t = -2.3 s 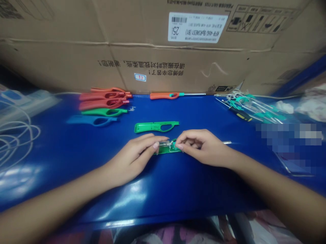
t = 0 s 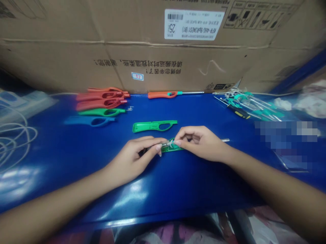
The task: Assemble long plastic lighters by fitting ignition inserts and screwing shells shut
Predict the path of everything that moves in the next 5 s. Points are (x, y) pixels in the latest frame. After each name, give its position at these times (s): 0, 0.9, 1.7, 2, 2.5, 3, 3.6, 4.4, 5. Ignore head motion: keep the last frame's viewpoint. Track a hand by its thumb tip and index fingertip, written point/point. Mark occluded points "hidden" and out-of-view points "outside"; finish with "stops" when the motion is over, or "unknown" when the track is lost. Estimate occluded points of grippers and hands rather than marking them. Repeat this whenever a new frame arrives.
green lighter shell base half: (169, 148) (169, 147) (168, 149) (168, 149) (164, 148) stops
teal ignition insert with metal tube: (173, 143) (173, 143) (172, 144) (172, 144) (171, 145) (172, 145) (172, 145) (167, 146) (165, 146)
left hand: (162, 147)/(170, 144) (163, 148)/(171, 144) (161, 147)/(169, 143) (162, 147)/(170, 144) (158, 147)/(166, 144) (157, 146)/(161, 147) (154, 147)/(159, 145) (155, 151)/(159, 150) (154, 150)/(159, 147)
right hand: (174, 144)/(176, 145) (174, 144)/(176, 147) (173, 144)/(175, 146) (172, 144)/(174, 146) (175, 141)/(171, 142) (174, 140)/(169, 139) (177, 139)/(171, 139) (176, 149)/(167, 147) (176, 157)/(162, 147)

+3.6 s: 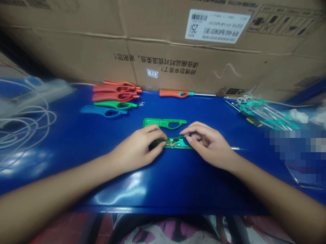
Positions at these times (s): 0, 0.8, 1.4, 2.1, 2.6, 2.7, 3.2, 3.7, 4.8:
teal ignition insert with metal tube: (182, 143) (176, 144) (174, 144) (180, 142) stops
left hand: (164, 143)/(168, 142) (165, 147)/(168, 147) (163, 146)/(168, 144) (167, 151)/(181, 147) stops
right hand: (187, 138)/(181, 137) (185, 148)/(176, 145) (184, 156)/(171, 144) (186, 148)/(182, 147) (185, 147)/(181, 146) (185, 146)/(182, 146) (187, 145)/(183, 145) (191, 144)/(188, 145) (191, 144)/(190, 147)

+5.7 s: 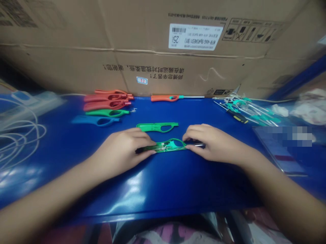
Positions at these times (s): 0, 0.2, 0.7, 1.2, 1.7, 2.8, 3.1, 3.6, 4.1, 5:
green lighter shell cover half: (156, 127) (156, 127) (156, 127) (159, 125) (166, 143) (164, 146) (165, 143) (166, 139) (165, 146) (163, 145)
left hand: (155, 150)/(158, 147) (149, 150)/(150, 146) (149, 152)/(149, 151) (146, 130)/(149, 128) (156, 136)/(158, 139) (155, 152)/(158, 144) (159, 152)/(158, 145) (156, 147)/(157, 140) (161, 138)/(160, 151) (159, 154)/(167, 145)
right hand: (188, 147)/(184, 144) (179, 161)/(166, 142) (176, 167)/(162, 145) (181, 137)/(173, 125) (176, 149)/(173, 136) (175, 151)/(171, 141) (178, 147)/(176, 145) (181, 142)/(181, 138) (175, 157)/(169, 142) (184, 146)/(180, 145)

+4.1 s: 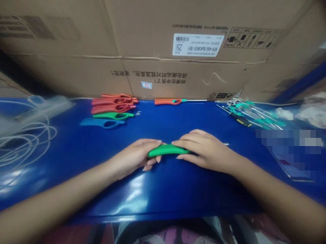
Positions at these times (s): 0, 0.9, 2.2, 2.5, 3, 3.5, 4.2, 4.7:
green lighter shell base half: (170, 151) (167, 149) (164, 143) (164, 145) (170, 140) (171, 144) (174, 145) (168, 146)
green lighter shell cover half: (170, 148) (167, 147) (164, 141) (165, 143) (170, 138) (170, 142) (174, 143) (168, 144)
teal ignition insert with metal tube: hidden hidden (188, 141) (188, 142) (194, 135) (195, 139) (196, 139) (216, 138)
black and yellow screwdriver: (237, 118) (237, 118) (237, 118) (237, 118) (237, 118) (235, 116) (210, 110) (157, 117)
left hand: (165, 140)/(164, 153) (163, 156)/(171, 148) (164, 149)/(158, 153) (165, 150)/(156, 157) (160, 147)/(165, 136) (160, 149)/(164, 139) (164, 151)/(167, 139) (164, 152)/(166, 140)
right hand: (179, 159)/(172, 144) (188, 148)/(184, 148) (190, 143)/(185, 139) (189, 144)/(186, 140) (194, 137)/(192, 137) (230, 119)/(238, 113) (215, 116)/(215, 111) (164, 120)/(162, 117)

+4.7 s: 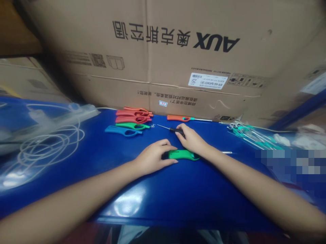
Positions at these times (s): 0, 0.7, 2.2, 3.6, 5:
green lighter shell base half: (181, 157) (188, 161) (192, 162) (192, 162) (189, 164)
green lighter shell cover half: (181, 155) (188, 159) (192, 159) (192, 159) (189, 162)
teal ignition insert with metal tube: (224, 152) (208, 155) (213, 155) (213, 155) (209, 156)
black and yellow screwdriver: (174, 130) (199, 131) (202, 144) (209, 145) (203, 144)
small silver screw: hidden (173, 129) (176, 148) (180, 155) hidden
left hand: (177, 162)/(179, 151) (180, 168)/(183, 156) (178, 150)/(178, 150) (178, 157)/(178, 159) (180, 171)/(186, 161)
right hand: (177, 133)/(175, 131) (208, 128)/(204, 131) (208, 140)/(205, 142) (212, 143)/(213, 137) (194, 148)/(205, 131)

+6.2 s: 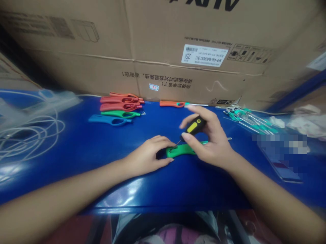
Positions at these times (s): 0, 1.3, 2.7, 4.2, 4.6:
black and yellow screwdriver: (192, 130) (187, 131) (188, 132) (183, 131) (185, 132)
right hand: (184, 136)/(186, 107) (177, 134)/(174, 118) (187, 133)/(180, 116) (188, 131)/(176, 106) (188, 128)/(175, 114)

